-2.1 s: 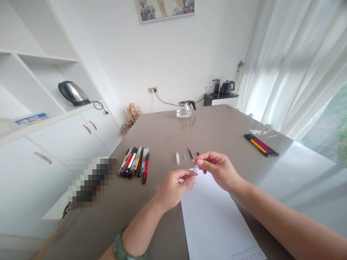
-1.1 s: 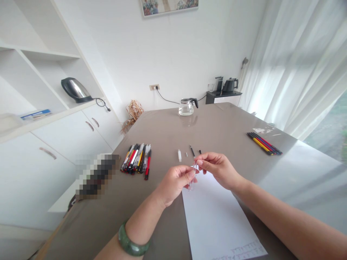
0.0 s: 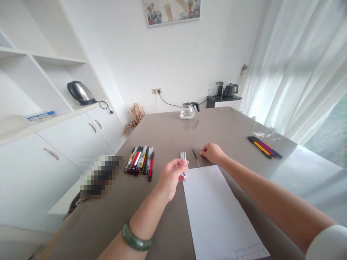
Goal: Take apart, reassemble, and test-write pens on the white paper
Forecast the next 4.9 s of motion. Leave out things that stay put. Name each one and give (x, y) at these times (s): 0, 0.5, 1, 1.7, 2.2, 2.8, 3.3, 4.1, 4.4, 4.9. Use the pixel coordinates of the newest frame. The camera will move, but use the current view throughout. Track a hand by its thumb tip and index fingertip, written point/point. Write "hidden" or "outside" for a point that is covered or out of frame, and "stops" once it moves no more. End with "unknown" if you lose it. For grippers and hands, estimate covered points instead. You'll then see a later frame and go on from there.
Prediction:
clear pen barrel: (185, 166) (186, 168) (194, 173) (197, 177) (197, 177) (198, 176) (195, 178) (194, 179) (195, 179) (182, 165)
small black pen plunger: (205, 153) (205, 152) (205, 154) (209, 152) (217, 154) (205, 156) (200, 167) (198, 169) (191, 188) (183, 176)
left hand: (186, 163)/(189, 164) (186, 162)/(190, 165) (196, 171)/(198, 170) (200, 174)/(203, 174) (200, 176)/(203, 175) (200, 176)/(203, 174) (198, 173)/(203, 177) (198, 174)/(202, 178) (198, 173)/(202, 176) (184, 162)/(187, 163)
right hand: (202, 154)/(204, 155) (209, 148)/(205, 150) (209, 152)/(206, 153) (212, 152)/(209, 149) (218, 152)/(215, 150) (212, 151)/(210, 154) (204, 163)/(202, 163) (202, 164)/(202, 169) (203, 163)/(201, 168) (206, 154)/(207, 158)

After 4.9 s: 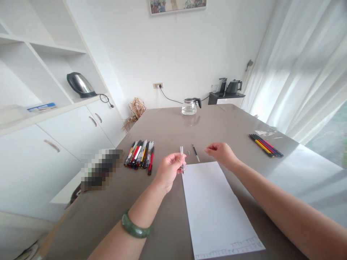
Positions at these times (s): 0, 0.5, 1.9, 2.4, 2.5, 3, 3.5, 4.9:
clear pen barrel: (182, 160) (183, 161) (194, 173) (193, 175) (193, 175) (193, 175) (193, 174) (179, 159)
black ink refill: (196, 153) (194, 150) (212, 150) (203, 160) (203, 160) (203, 161) (202, 160) (177, 146)
left hand: (184, 157)/(187, 158) (185, 157)/(188, 158) (198, 169)/(201, 169) (198, 168)/(201, 174) (198, 168)/(200, 174) (198, 168)/(199, 177) (198, 168)/(201, 174) (180, 154)/(183, 153)
right hand: (207, 150)/(207, 154) (194, 147)/(194, 146) (216, 147)/(216, 151) (208, 155)/(204, 160) (207, 156)/(203, 161) (206, 157)/(203, 162) (205, 157)/(201, 161) (194, 152)/(194, 152)

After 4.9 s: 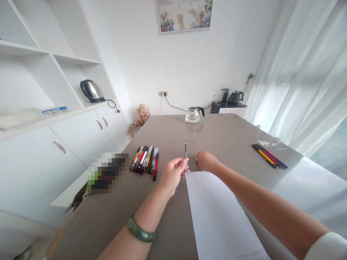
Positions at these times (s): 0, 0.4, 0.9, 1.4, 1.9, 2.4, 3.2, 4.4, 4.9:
clear pen barrel: (185, 165) (191, 170) (197, 174) (197, 174) (196, 173) (186, 166) (183, 164) (197, 175) (197, 176)
black ink refill: (185, 152) (194, 157) (201, 162) (201, 161) (199, 161) (188, 152) (184, 150) (205, 165) (204, 166)
small metal pen spring: hidden (210, 140) (212, 142) (207, 146) (203, 151) (190, 140) (185, 139) hidden hidden
translucent white pen grip section: (189, 159) (189, 159) (189, 159) (189, 159) (189, 159) (191, 156) (194, 151) (225, 147) (221, 150)
left hand: (187, 160)/(189, 159) (194, 165)/(196, 165) (200, 170)/(203, 171) (201, 170)/(203, 171) (200, 169)/(202, 170) (189, 161)/(191, 160) (185, 159)/(187, 157) (202, 173)/(204, 175) (202, 174)/(203, 178)
right hand: (198, 160)/(198, 160) (213, 140)/(209, 142) (215, 141)/(213, 144) (210, 143)/(209, 146) (205, 149)/(204, 152) (199, 158)/(197, 157) (192, 152)/(196, 159) (227, 150)/(226, 148) (222, 153)/(220, 153)

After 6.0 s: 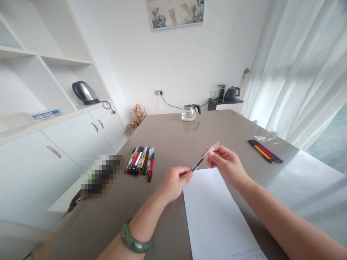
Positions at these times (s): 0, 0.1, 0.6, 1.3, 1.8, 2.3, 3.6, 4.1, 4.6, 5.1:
translucent white pen grip section: (211, 149) (211, 149) (209, 151) (208, 154) (204, 158) stops
left hand: (193, 173)/(196, 174) (193, 173)/(196, 174) (193, 173)/(196, 174) (193, 172)/(196, 172) (192, 172)/(195, 172) (192, 172)/(193, 171) (190, 170)/(192, 173) (189, 171)/(190, 169) stops
right hand: (212, 153)/(210, 154) (211, 153)/(210, 152) (212, 153)/(215, 146) (214, 151)/(215, 149) (210, 155)/(211, 154) (209, 155)/(211, 157) (209, 153)/(207, 159) (209, 154)/(205, 159) (209, 155)/(211, 166) (209, 154)/(209, 160)

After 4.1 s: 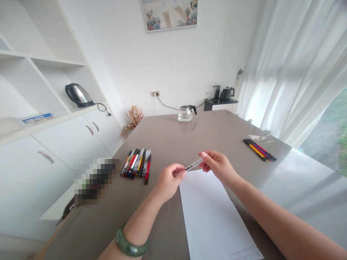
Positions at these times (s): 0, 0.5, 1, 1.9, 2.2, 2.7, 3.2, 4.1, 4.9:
left hand: (185, 172)/(186, 171) (185, 172)/(186, 171) (185, 172)/(186, 169) (185, 172)/(186, 170) (184, 171)/(185, 170) (185, 172)/(185, 170) (184, 172)/(185, 171) (186, 173)/(188, 173) (189, 178)/(189, 177)
right hand: (204, 155)/(201, 160) (204, 155)/(207, 166) (204, 155)/(204, 160) (205, 155)/(209, 167) (203, 156)/(201, 161) (204, 155)/(202, 164) (203, 157)/(207, 168) (203, 157)/(201, 162) (201, 159)/(196, 160)

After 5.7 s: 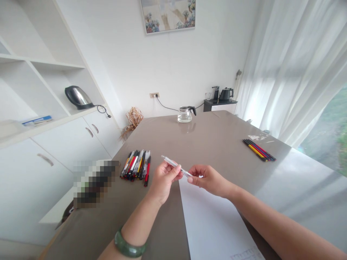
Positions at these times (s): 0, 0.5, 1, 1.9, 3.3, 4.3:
clear pen barrel: (187, 174) (192, 161) (198, 157) (234, 145) (227, 153) (211, 162)
black ink refill: (178, 168) (181, 161) (186, 160) (231, 156) (220, 156) (204, 165)
translucent white pen grip section: (169, 161) (169, 161) (171, 163) (227, 166) (212, 158) (194, 169)
left hand: (181, 167)/(179, 167) (172, 163)/(172, 162) (172, 165)/(174, 166) (209, 247)/(214, 206) (215, 224)/(209, 192) (209, 220)/(201, 184)
right hand: (191, 178)/(191, 180) (199, 163)/(194, 160) (210, 155)/(202, 154) (242, 135)/(235, 137) (227, 143)/(223, 140) (193, 169)/(191, 171)

